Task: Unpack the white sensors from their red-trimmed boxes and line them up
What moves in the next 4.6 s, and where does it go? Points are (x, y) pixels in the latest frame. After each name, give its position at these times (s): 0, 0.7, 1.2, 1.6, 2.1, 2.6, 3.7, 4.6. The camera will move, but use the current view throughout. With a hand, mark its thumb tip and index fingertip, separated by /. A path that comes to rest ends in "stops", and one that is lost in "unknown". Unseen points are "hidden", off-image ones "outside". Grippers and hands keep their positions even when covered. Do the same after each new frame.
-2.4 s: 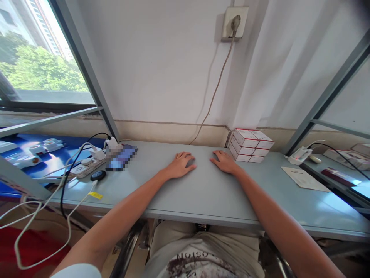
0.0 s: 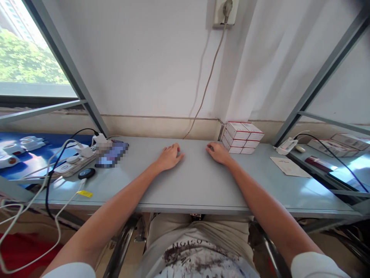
left hand: (183, 154)/(180, 152) (172, 151)/(170, 152) (171, 151)/(170, 151) (172, 153)/(173, 154) (179, 154)/(178, 154) (180, 156)/(179, 155) (180, 156)/(179, 155) (175, 152)/(181, 153)
right hand: (207, 148)/(207, 148) (206, 151)/(206, 149) (210, 145)/(208, 146) (218, 136)/(216, 138) (224, 135)/(221, 135) (221, 135)/(218, 137) (225, 137)/(222, 134) (220, 142)/(214, 141)

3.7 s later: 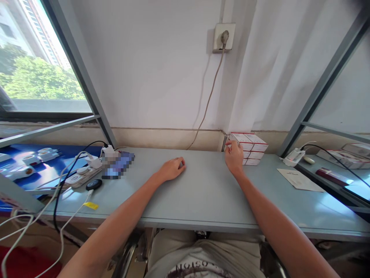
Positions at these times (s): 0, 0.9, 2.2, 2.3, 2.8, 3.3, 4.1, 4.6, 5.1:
left hand: (184, 166)/(184, 166) (179, 162)/(185, 164) (177, 156)/(176, 167) (176, 156)/(176, 166) (180, 150)/(179, 166) (181, 150)/(179, 166) (177, 157)/(183, 161) (177, 156)/(184, 158) (181, 155)/(186, 154)
right hand: (229, 148)/(225, 145) (224, 152)/(218, 152) (219, 148)/(217, 149) (219, 146)/(220, 156) (225, 148)/(225, 153) (222, 147)/(218, 147) (221, 152)/(218, 156) (229, 145)/(229, 138) (235, 146)/(246, 136)

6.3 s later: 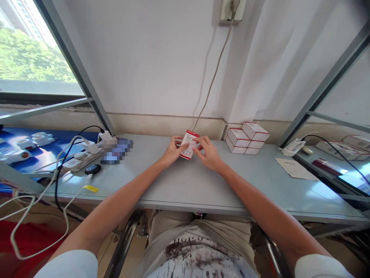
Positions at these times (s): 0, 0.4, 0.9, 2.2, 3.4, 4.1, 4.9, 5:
red-trimmed white box: (189, 144) (194, 151) (196, 149) (188, 146) (189, 148) (188, 147) stops
left hand: (190, 143)/(183, 140) (192, 146)/(192, 144) (196, 159)/(196, 141) (193, 155)/(191, 138) (192, 157)/(193, 140) (191, 156)/(192, 139) stops
right hand: (195, 149)/(193, 140) (204, 138)/(200, 143) (207, 138)/(205, 143) (198, 146)/(195, 138) (200, 152)/(199, 154) (200, 151)/(198, 154) (205, 147)/(204, 149) (205, 147)/(204, 149)

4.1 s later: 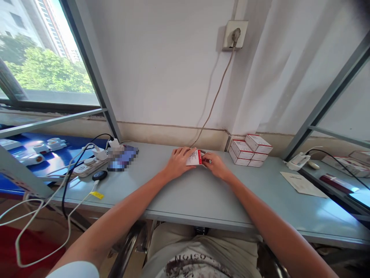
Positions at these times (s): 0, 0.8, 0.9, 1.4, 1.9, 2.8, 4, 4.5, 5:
red-trimmed white box: (193, 158) (195, 156) (195, 156) (193, 155) (191, 153) (191, 152) (171, 151) (167, 153) (167, 153)
white sensor: hidden hidden hidden (202, 154) (207, 150) (209, 152) (207, 160) (202, 161) (199, 162)
left hand: (195, 166)/(196, 149) (195, 164)/(196, 148) (194, 164)/(196, 148) (194, 162)/(192, 146) (193, 161)/(192, 145) (192, 160)/(189, 145) (174, 152)/(170, 146) (195, 162)/(197, 159) (198, 169)/(199, 160)
right hand: (203, 162)/(202, 164) (209, 157)/(208, 160) (208, 158)/(208, 160) (205, 155)/(206, 161) (213, 150)/(214, 155) (213, 147)/(216, 149) (209, 153)/(209, 152) (208, 158)/(206, 153) (205, 160)/(206, 156)

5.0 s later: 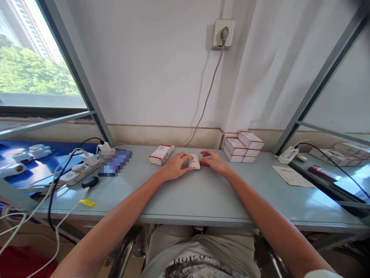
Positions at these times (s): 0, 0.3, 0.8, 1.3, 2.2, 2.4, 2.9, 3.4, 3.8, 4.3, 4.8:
red-trimmed white box: (251, 140) (251, 140) (249, 139) (252, 140) (191, 145) (187, 144) (191, 156) (187, 153) (182, 149) (186, 152) (182, 149)
white sensor: (194, 161) (190, 159) (184, 156) (184, 155) (184, 158) stops
left hand: (193, 168)/(194, 159) (187, 164)/(192, 156) (181, 160)/(186, 154) (182, 161)/(185, 153) (190, 150)/(187, 153) (186, 148)/(182, 147) (183, 146)/(183, 147) (180, 144)/(179, 148) (175, 141)/(175, 147) (179, 143)/(180, 147) (174, 141)/(175, 146)
right hand: (200, 159)/(201, 154) (199, 158)/(200, 156) (238, 142)/(251, 133) (246, 144)/(267, 140) (191, 160)/(199, 147) (193, 158)/(198, 146) (204, 147)/(199, 149) (200, 149)/(197, 150) (205, 148)/(203, 146) (205, 157)/(199, 150) (204, 154)/(200, 148)

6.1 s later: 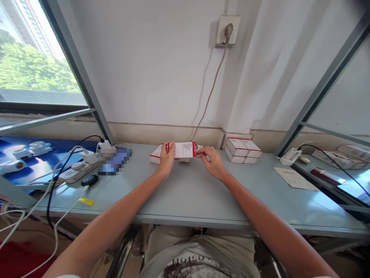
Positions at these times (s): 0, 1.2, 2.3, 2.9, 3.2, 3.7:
red-trimmed white box: (183, 150) (192, 153) (178, 144) (178, 150) (179, 152) (173, 151)
left hand: (174, 142)/(174, 144) (191, 154)/(185, 144) (178, 151)/(172, 140) (182, 156)/(176, 146) (187, 158)/(179, 151) (180, 160)/(170, 151)
right hand: (202, 154)/(197, 155) (207, 151)/(205, 155) (228, 141)/(225, 146) (226, 141)/(224, 147) (225, 142)/(223, 147) (223, 143)/(221, 147)

